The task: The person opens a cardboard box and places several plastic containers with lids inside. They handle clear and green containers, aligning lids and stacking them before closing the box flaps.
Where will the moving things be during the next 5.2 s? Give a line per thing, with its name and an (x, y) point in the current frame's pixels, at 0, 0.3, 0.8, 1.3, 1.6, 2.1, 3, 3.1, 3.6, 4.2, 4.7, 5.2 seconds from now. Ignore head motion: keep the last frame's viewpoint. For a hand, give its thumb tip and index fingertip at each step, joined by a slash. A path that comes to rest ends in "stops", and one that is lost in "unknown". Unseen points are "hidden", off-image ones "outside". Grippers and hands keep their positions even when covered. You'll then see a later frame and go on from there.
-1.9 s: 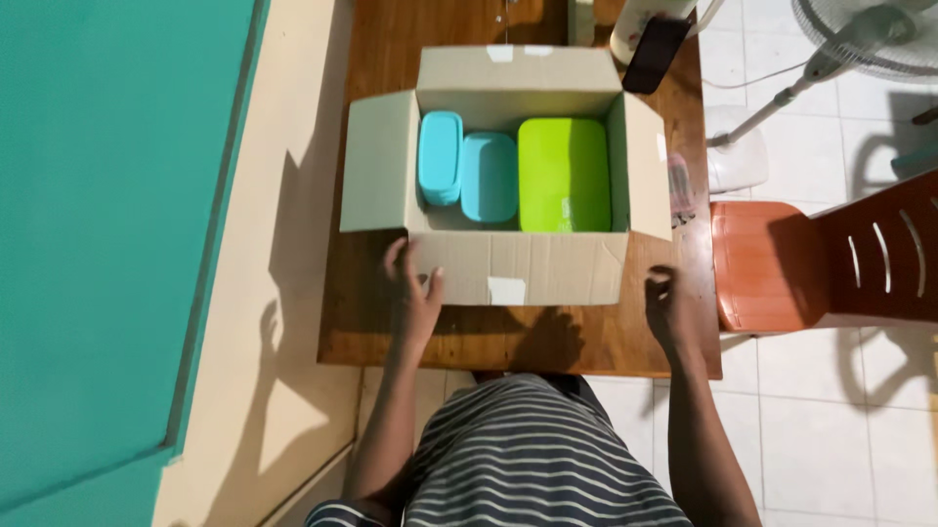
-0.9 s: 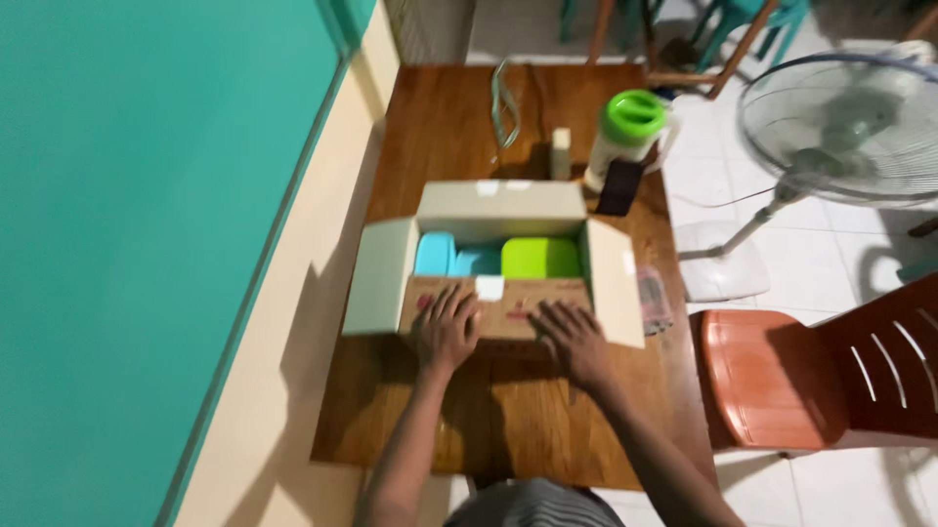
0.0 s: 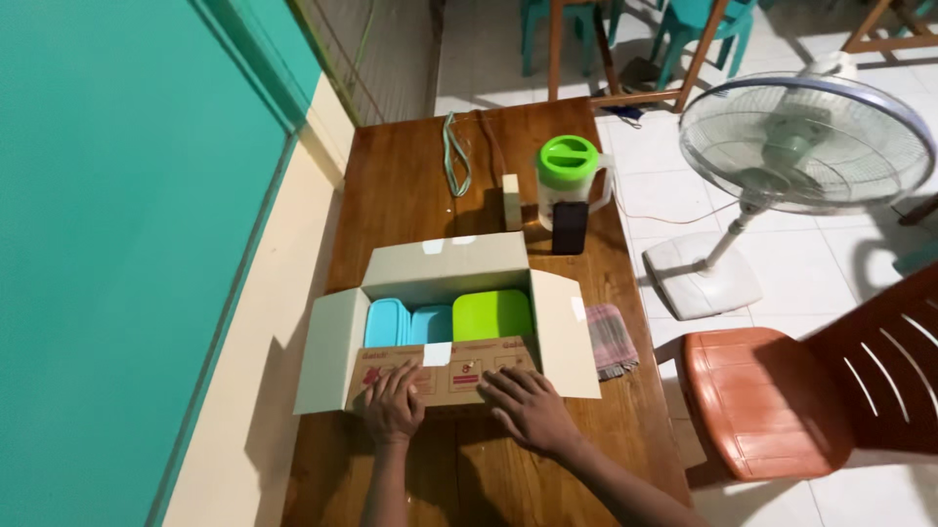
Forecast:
brown cardboard box: (447, 337) (447, 335) (462, 347) (461, 352) (456, 353) (461, 342) (445, 336) (443, 335) (443, 339) (450, 335) (468, 340) (464, 336)
left hand: (411, 386)/(416, 367) (416, 386)/(418, 365) (434, 398)/(435, 375) (446, 404)/(450, 385) (477, 373)/(463, 332) (478, 365)/(465, 323) (460, 353)/(448, 321) (459, 356)/(448, 320) (378, 438)/(364, 432) (423, 367)/(424, 326) (436, 276)/(426, 281) (395, 305)/(384, 321)
right hand: (498, 413)/(485, 386) (511, 329)/(511, 297) (555, 239)/(564, 225) (514, 357)/(511, 337) (519, 355)/(517, 337) (595, 421)/(579, 417) (483, 352)/(474, 318) (475, 345)/(470, 309) (477, 339)/(479, 299) (501, 335)/(505, 305) (483, 416)/(524, 390) (520, 356)/(538, 324)

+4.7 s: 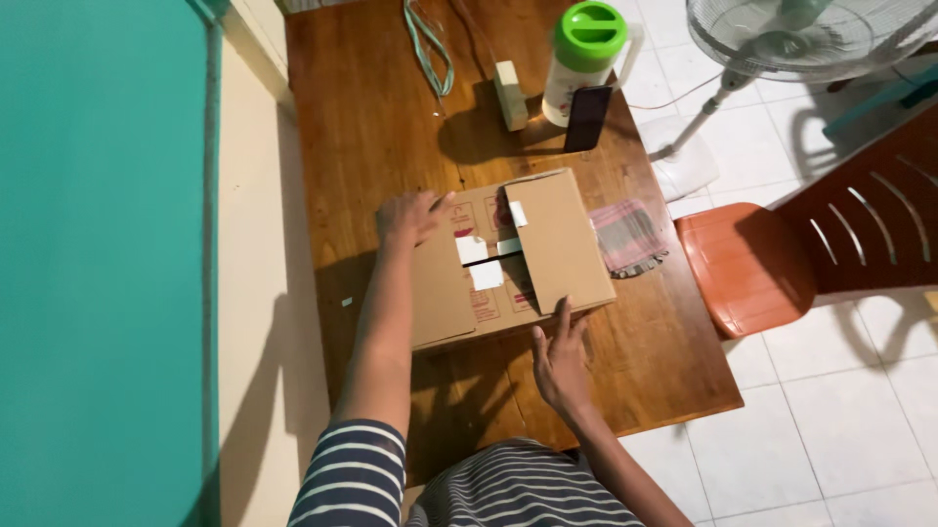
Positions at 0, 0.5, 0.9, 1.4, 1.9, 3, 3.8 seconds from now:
brown cardboard box: (501, 258) (492, 255) (506, 277) (509, 278) (529, 265) (501, 250) (480, 246)
left hand: (452, 195)/(434, 203) (411, 234)/(396, 253) (452, 333)/(440, 346) (512, 357)/(461, 303) (494, 231)/(485, 202) (424, 253)/(397, 228) (468, 262)/(393, 245)
right hand: (538, 330)/(570, 298) (555, 266)/(568, 230) (558, 227)/(552, 182) (540, 205)/(544, 188) (564, 309)/(575, 270) (589, 261)/(582, 232) (507, 286)/(532, 224)

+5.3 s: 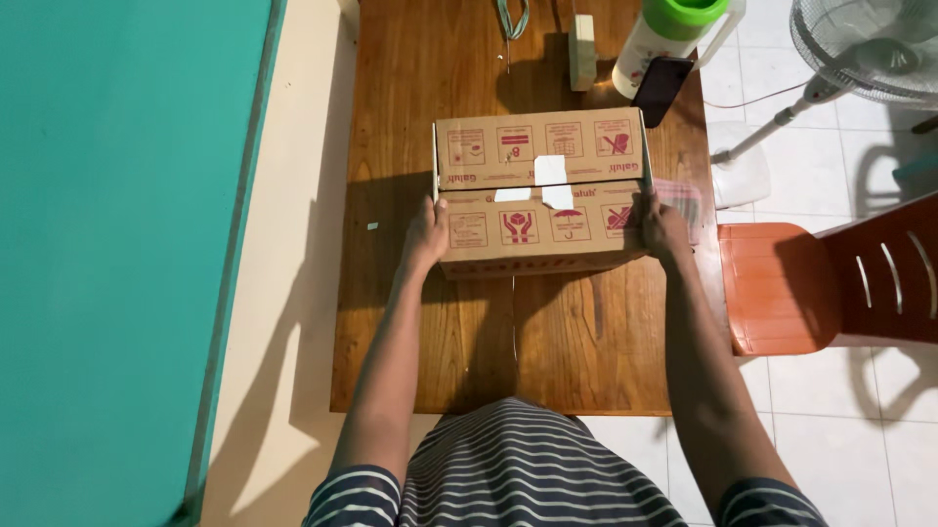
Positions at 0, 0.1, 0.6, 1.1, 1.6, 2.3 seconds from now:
brown cardboard box: (542, 189) (541, 188) (539, 192) (536, 196) (531, 196) (524, 172)
left hand: (441, 201)/(429, 196) (440, 198)/(428, 193) (436, 215)/(441, 195) (455, 176)/(447, 139) (436, 132)/(443, 120) (472, 178)/(466, 175)
right hand: (652, 189)/(643, 219) (651, 191)/(643, 222) (624, 211)/(623, 186) (608, 171)/(617, 123) (615, 132)/(608, 117) (579, 178)/(575, 156)

